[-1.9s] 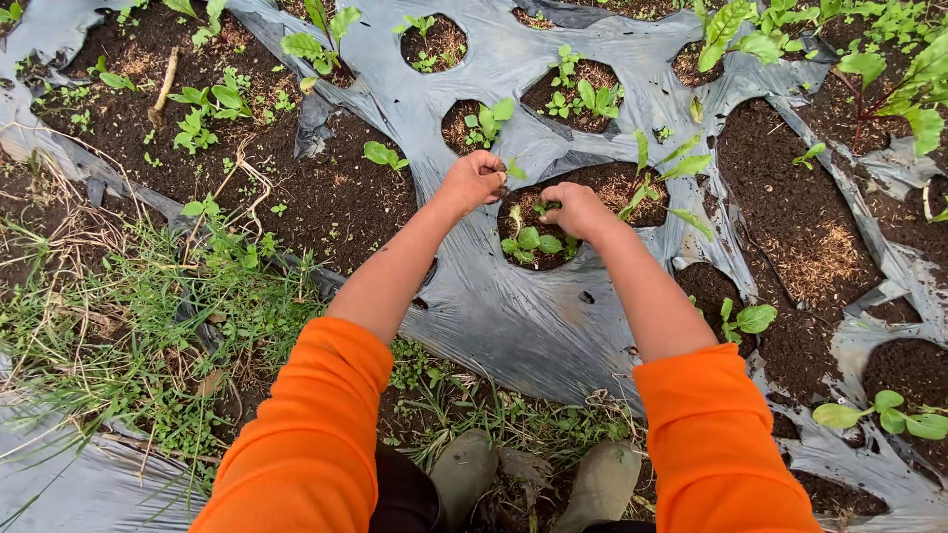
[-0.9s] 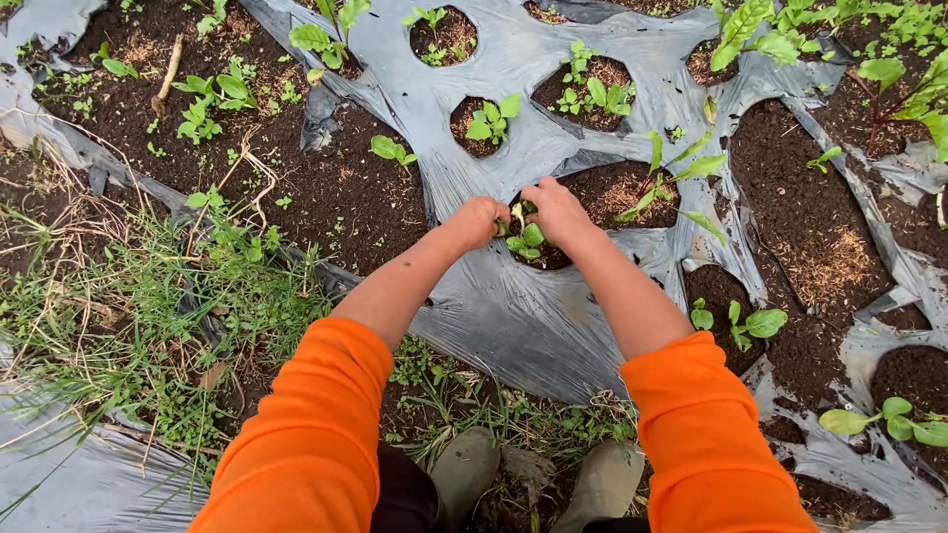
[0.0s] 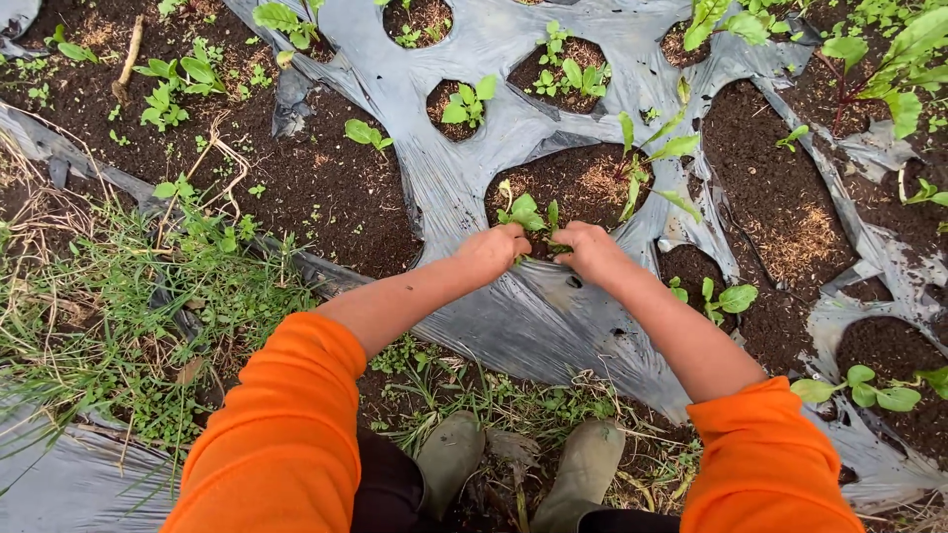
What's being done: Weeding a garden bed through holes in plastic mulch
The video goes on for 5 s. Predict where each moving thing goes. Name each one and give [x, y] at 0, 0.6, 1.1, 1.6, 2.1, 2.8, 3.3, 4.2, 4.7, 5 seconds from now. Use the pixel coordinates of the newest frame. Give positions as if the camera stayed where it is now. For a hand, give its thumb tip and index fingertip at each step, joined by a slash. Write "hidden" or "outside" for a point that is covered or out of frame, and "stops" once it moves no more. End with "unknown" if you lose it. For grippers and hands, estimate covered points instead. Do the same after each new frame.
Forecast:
small bunch of green weeds: [518, 258] [563, 263] [567, 269] [492, 253] [469, 245] [484, 191] [478, 191] [464, 195] [472, 192] [474, 189]
thin weed sprigs: [558, 247] [601, 182] [583, 209] [522, 249] [529, 245] [530, 187] [547, 185] [629, 165] [602, 163] [585, 162]
left hand: [517, 252]/[520, 255] [556, 264]/[568, 257] [559, 264]/[564, 265] [488, 238]/[490, 249] [475, 222]/[485, 225] [485, 197]/[498, 182] [478, 198]/[480, 196] [471, 203]/[468, 199] [477, 201]/[475, 198] [477, 201]/[476, 197]
right hand: [555, 264]/[547, 243] [593, 201]/[602, 177] [578, 230]/[582, 209] [528, 259]/[523, 246] [509, 230]/[509, 216] [526, 188]/[527, 174] [560, 184]/[567, 174] [631, 171]/[639, 165] [630, 189]/[635, 178] [625, 187]/[630, 178]

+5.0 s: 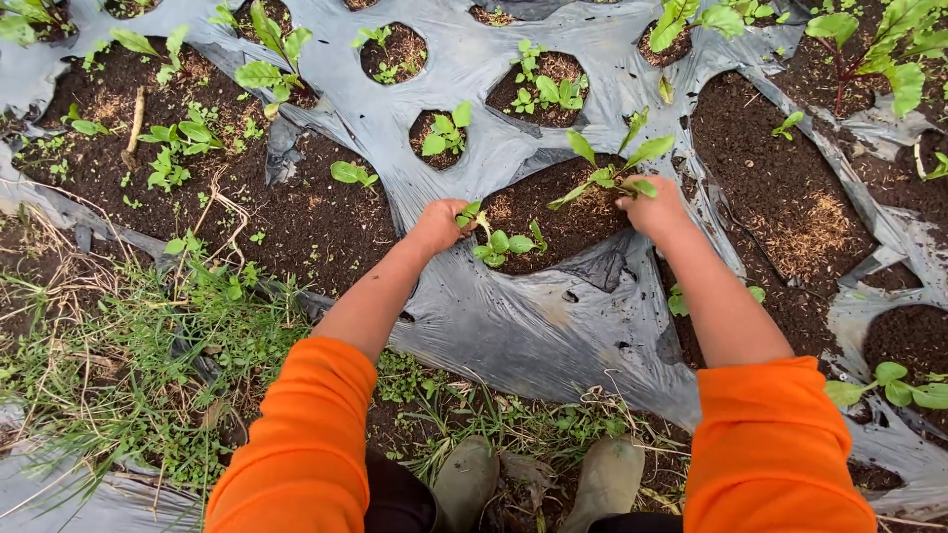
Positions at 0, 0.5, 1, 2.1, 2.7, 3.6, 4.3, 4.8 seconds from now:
small bunch of green weeds: [468, 213] [465, 217] [494, 220] [488, 207] [497, 258] [539, 250] [537, 258] [536, 264]
thin weed sprigs: [577, 174] [547, 176] [551, 226] [544, 211] [568, 252] hidden [554, 208] [571, 243]
left hand: [472, 224]/[471, 220] [470, 224]/[469, 220] [491, 225]/[500, 218] [481, 216]/[488, 213] [498, 266]/[497, 260] [540, 254]/[524, 253] [552, 272]/[535, 265] [530, 282]/[529, 270]
right hand: [620, 196]/[626, 185] [547, 186]/[555, 176] [566, 232]/[562, 220] [549, 218]/[544, 207] [565, 261]/[557, 246] [566, 233]/[568, 216] [565, 209]/[560, 196] [574, 246]/[574, 233]

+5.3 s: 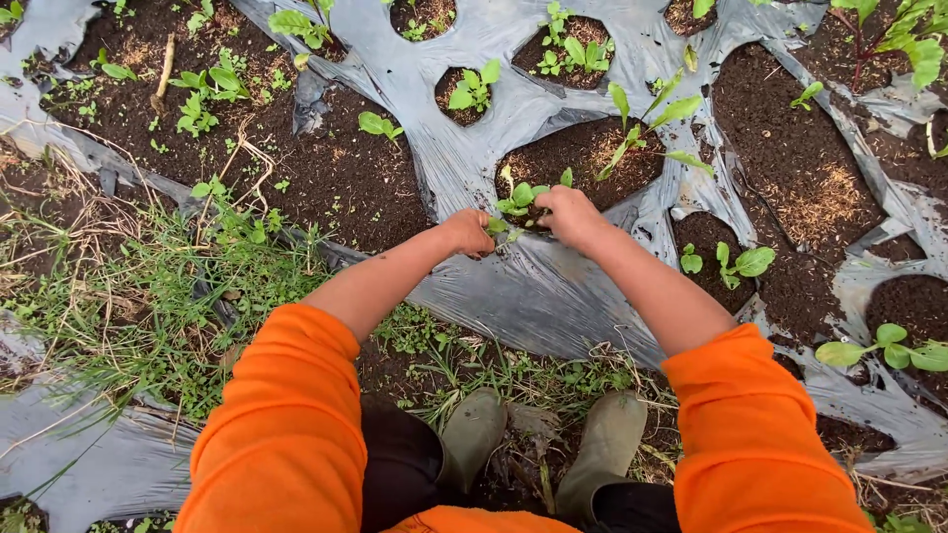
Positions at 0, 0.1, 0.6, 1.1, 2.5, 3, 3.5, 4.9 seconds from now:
small bunch of green weeds: [498, 227] [491, 223] [517, 224] [558, 242] hidden hidden hidden hidden
thin weed sprigs: [576, 217] [574, 218] [562, 224] [601, 206] hidden hidden hidden hidden
left hand: [494, 252]/[500, 235] [484, 243]/[492, 228] [520, 242]/[522, 226] [558, 253]/[561, 245] [441, 213]/[446, 200] [516, 165]/[522, 146] [529, 178]/[534, 131] [526, 153]/[515, 144]
right hand: [537, 224]/[534, 213] [556, 226]/[547, 213] [560, 229]/[559, 215] [606, 213]/[610, 203] [541, 221]/[528, 219] [586, 170]/[565, 147] [538, 150]/[540, 126] [564, 164]/[574, 134]

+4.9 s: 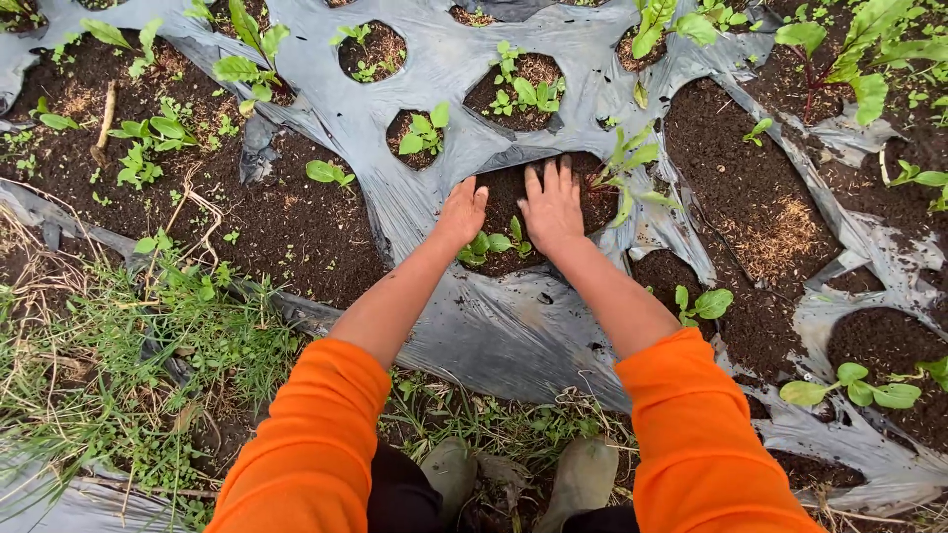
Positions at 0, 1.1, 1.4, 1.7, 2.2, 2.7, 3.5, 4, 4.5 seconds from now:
left hand: [483, 187]/[473, 177] [478, 187]/[472, 179] [478, 186]/[472, 178] [476, 189]/[471, 180] [479, 190]/[475, 181] [477, 194]/[473, 184] [479, 218]/[490, 203] [480, 213]/[483, 207] [472, 205]/[481, 199]
right hand: [521, 199]/[529, 168] [601, 191]/[595, 175] [585, 178]/[586, 180] [581, 172]/[579, 156] [594, 217]/[594, 210] [556, 209]/[557, 199] [574, 238]/[575, 223] [616, 193]/[627, 183] [546, 254]/[545, 247]

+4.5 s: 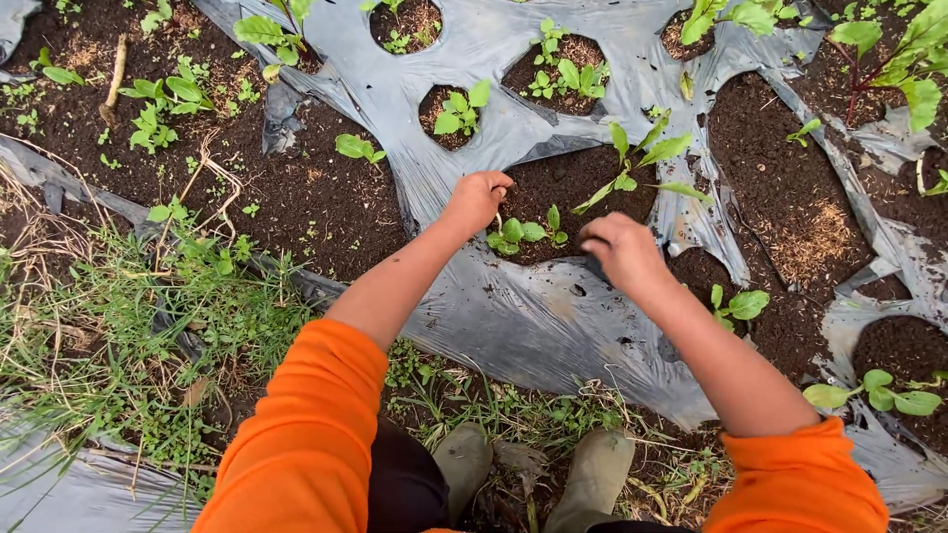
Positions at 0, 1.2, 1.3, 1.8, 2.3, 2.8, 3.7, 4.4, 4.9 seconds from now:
left hand: [502, 192]/[511, 186] [474, 192]/[476, 186] [483, 204]/[489, 202] [491, 255]/[482, 250] [495, 219]/[504, 214] [494, 213]/[505, 200] [475, 213]/[483, 194] [524, 202]/[536, 180] [518, 199]/[534, 180]
right hand: [580, 248]/[581, 241] [490, 224]/[481, 230] [520, 201]/[506, 208] [548, 284]/[539, 269] [560, 276]/[544, 265] [539, 216]/[525, 217] [558, 296]/[553, 275] [605, 220]/[609, 218] [602, 224]/[612, 224]

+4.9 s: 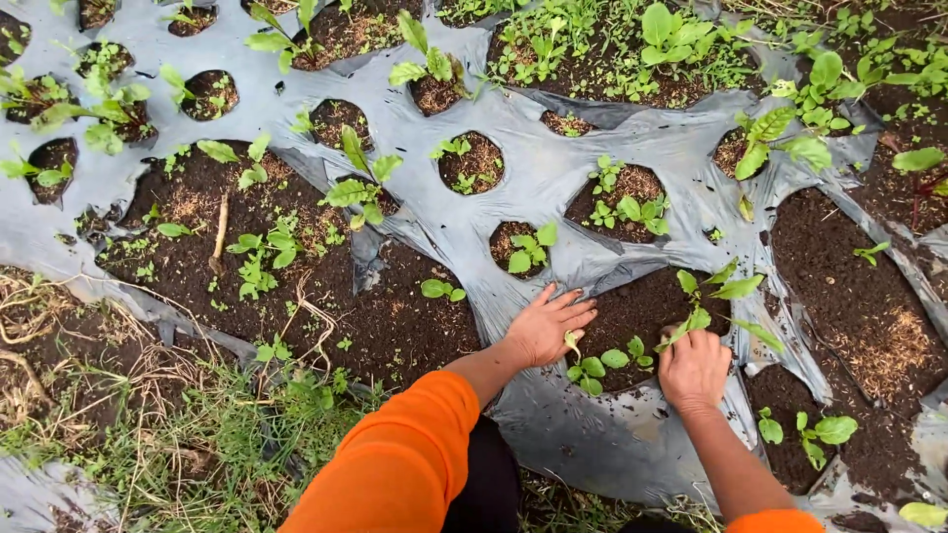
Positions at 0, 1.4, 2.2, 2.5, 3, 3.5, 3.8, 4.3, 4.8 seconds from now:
broad-leaved green weed clump: [532, 247] [532, 247] [532, 247] [532, 247] [532, 247] [543, 224] [560, 207] [524, 215] [520, 199]
left hand: [585, 333]/[598, 313] [584, 320]/[598, 295] [562, 302]/[577, 289] [546, 301]/[546, 282] [514, 291]/[503, 272] [491, 281]/[485, 265] [495, 287]/[491, 273] [484, 289]/[484, 273] [509, 298]/[507, 279]
right hand: [665, 342]/[674, 341] [661, 333]/[671, 325] [667, 338]/[673, 334] [677, 344]/[686, 339] [586, 297]/[592, 288] [545, 239]/[551, 233] [554, 205]/[562, 205] [537, 215]/[545, 201] [518, 216]/[525, 205]

